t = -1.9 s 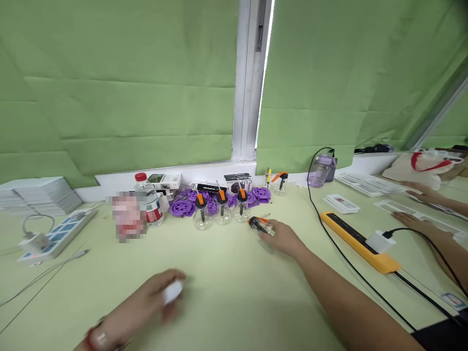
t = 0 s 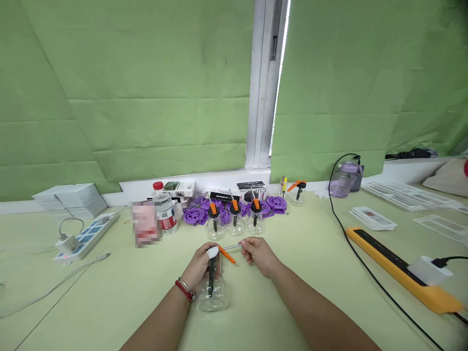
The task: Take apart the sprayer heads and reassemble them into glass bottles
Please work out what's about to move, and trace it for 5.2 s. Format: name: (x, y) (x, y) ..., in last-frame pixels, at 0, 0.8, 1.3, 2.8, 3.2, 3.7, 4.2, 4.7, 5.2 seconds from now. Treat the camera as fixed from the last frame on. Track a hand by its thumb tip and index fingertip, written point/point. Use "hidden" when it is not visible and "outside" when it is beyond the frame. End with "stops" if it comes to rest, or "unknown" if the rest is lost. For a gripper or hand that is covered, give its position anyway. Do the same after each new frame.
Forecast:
clear glass bottle: (212, 292) (207, 291) (207, 289) (243, 279) (245, 286) (247, 282) (257, 312) (288, 244) (288, 242)
black sprayer head with metal spout: (213, 253) (210, 253) (211, 252) (212, 274) (214, 281) (215, 282) (222, 291) (206, 270) (215, 283)
orange trigger lever: (227, 254) (224, 254) (224, 252) (221, 249) (223, 259) (222, 255) (231, 264) (211, 247) (228, 267)
black pump tube: (211, 284) (206, 282) (207, 278) (240, 278) (242, 287) (243, 283) (249, 295) (231, 267) (240, 315)
left hand: (221, 247)/(220, 247) (217, 244)/(217, 248) (216, 243)/(216, 250) (215, 254)/(214, 270) (223, 267)/(219, 277) (219, 258)/(217, 276) (227, 266)/(222, 281) (205, 249)/(207, 265) (216, 254)/(221, 276)
right hand: (240, 241)/(239, 246) (241, 240)/(240, 243) (241, 240)/(238, 240) (250, 305)/(241, 265) (242, 295)/(241, 263) (262, 289)/(254, 265) (257, 319)/(243, 279) (286, 249)/(289, 236) (256, 265)/(251, 245)

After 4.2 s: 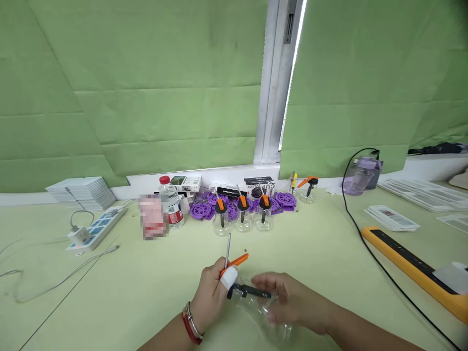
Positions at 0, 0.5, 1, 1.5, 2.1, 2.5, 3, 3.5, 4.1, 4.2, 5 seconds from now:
clear glass bottle: (266, 312) (298, 243) stops
black sprayer head with metal spout: (229, 287) (212, 266) (221, 279) (215, 267) (218, 266) (219, 262) (219, 259) stops
orange trigger lever: (238, 260) (217, 243) (235, 263) (225, 248) (221, 292) (226, 287) (228, 283) stops
black pump tube: (256, 292) (237, 264) (247, 311) (238, 274) (241, 269) (238, 262) (237, 258) stops
left hand: (235, 265)/(231, 279) (212, 246)/(214, 262) (224, 252)/(229, 274) (215, 245)/(223, 261) (229, 267)/(224, 257) (227, 260)/(227, 264) (226, 260)/(227, 261) stops
right hand: (269, 321)/(252, 277) (297, 248)/(300, 234) (267, 265)/(261, 243) (241, 277)/(240, 286) (248, 270)/(241, 268) (243, 265)/(238, 260) (239, 262)/(234, 259) (239, 262)/(233, 256) stops

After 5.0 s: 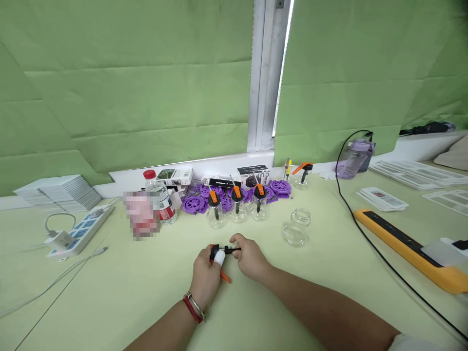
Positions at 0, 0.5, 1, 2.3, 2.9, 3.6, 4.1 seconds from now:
black sprayer head with metal spout: (215, 253) (214, 252) (215, 252) hidden (196, 247) stops
orange trigger lever: (225, 277) (225, 276) (224, 276) hidden (197, 259) stops
black pump tube: (233, 250) (232, 250) (232, 250) (261, 243) (265, 243) (274, 251) (264, 248)
right hand: (236, 254)/(230, 247) (237, 254)/(230, 245) (237, 253)/(230, 247) (260, 246)/(257, 247) (263, 244)/(260, 245) (272, 252)/(269, 252) (264, 255)/(258, 245)

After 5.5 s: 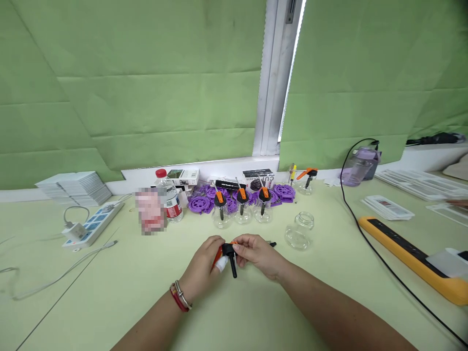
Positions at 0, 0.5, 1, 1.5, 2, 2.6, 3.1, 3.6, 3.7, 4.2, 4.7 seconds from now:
black sprayer head with metal spout: (227, 251) (230, 258) (229, 261) (227, 261) (228, 261) (226, 261) (218, 248) (232, 275) (232, 272) (219, 257) (203, 247)
orange trigger lever: (218, 255) (221, 251) (225, 246) (223, 244) (225, 244) (228, 248) (212, 249) (237, 267) (238, 264) (223, 250) (205, 240)
thin metal piston rod: (235, 260) (230, 272) (231, 268) (229, 265) (229, 267) (230, 271) (230, 252) (237, 278) (237, 262) (261, 221) (238, 259)
left hand: (221, 259)/(228, 242) (217, 262)/(236, 247) (217, 261)/(234, 248) (208, 259)/(232, 248) (211, 260)/(233, 249) (217, 268)/(230, 244) (214, 258)/(221, 241) (218, 283)/(240, 262) (220, 282)/(241, 261) (210, 266)/(224, 249) (198, 253)/(205, 242)
right hand: (234, 246)/(232, 250) (232, 249)/(232, 252) (234, 247)/(232, 247) (232, 245)/(233, 246) (230, 255)/(233, 242) (231, 251)/(234, 240) (229, 261)/(229, 246) (232, 251)/(240, 262) (231, 251)/(240, 261) (263, 223)/(261, 222) (248, 269)/(246, 272)

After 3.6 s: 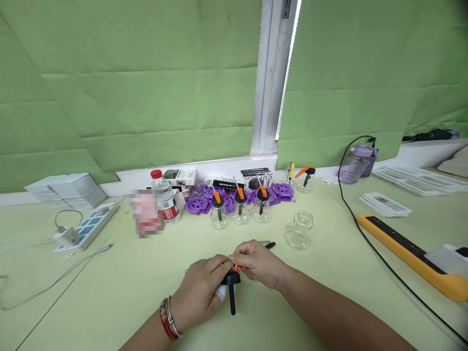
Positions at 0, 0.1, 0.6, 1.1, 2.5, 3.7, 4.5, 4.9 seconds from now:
black sprayer head with metal spout: (231, 278) (231, 276) (217, 260) (201, 249) (198, 250) (227, 256) (224, 250) (182, 246)
orange trigger lever: (236, 269) (236, 267) (221, 253) (202, 243) (198, 244) (211, 263) (210, 257) (210, 253)
thin metal piston rod: (235, 283) (235, 266) (259, 222) (237, 262) (230, 248) stops
left hand: (216, 287)/(238, 265) (218, 286)/(239, 264) (208, 269)/(222, 252) (196, 256)/(202, 244) (197, 255)/(201, 247) (218, 265)/(224, 256) (220, 260)/(224, 227) (188, 243)/(182, 246)
right hand: (230, 254)/(239, 264) (229, 254)/(239, 264) (261, 224)/(260, 223) (247, 271)/(245, 274) (232, 256)/(232, 265) (224, 259)/(223, 256) (221, 257)/(219, 243) (257, 197)/(263, 179)

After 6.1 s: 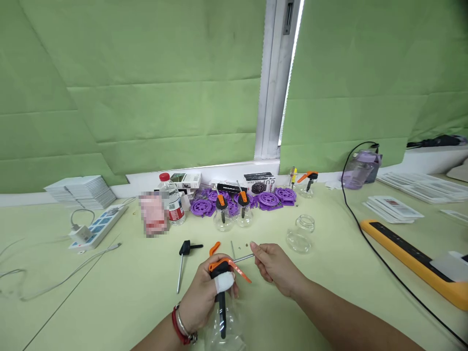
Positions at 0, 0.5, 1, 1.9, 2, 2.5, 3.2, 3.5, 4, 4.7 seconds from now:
clear glass bottle: (224, 329) (224, 326) (222, 321) (219, 295) (225, 285) (243, 280) (253, 276) (252, 284) (311, 269) (309, 231)
black sprayer head with orange trigger: (221, 269) (217, 265) (216, 263) (201, 257) (201, 253) (211, 272) (216, 275) (220, 277) (210, 267) (218, 272)
left hand: (236, 276)/(235, 268) (230, 267)/(230, 261) (227, 263)/(226, 260) (203, 246)/(210, 250) (200, 246)/(207, 243) (214, 254)/(214, 271) (218, 258)/(217, 274) (222, 257)/(223, 274) (210, 251)/(214, 264) (221, 253)/(223, 265)
right hand: (251, 243)/(259, 260) (252, 241)/(253, 251) (251, 240)/(252, 250) (249, 248)/(249, 254) (246, 250)/(245, 253) (250, 277)/(245, 266) (267, 270)/(251, 252) (268, 311)/(253, 277) (315, 287)/(318, 259) (282, 268)/(281, 244)

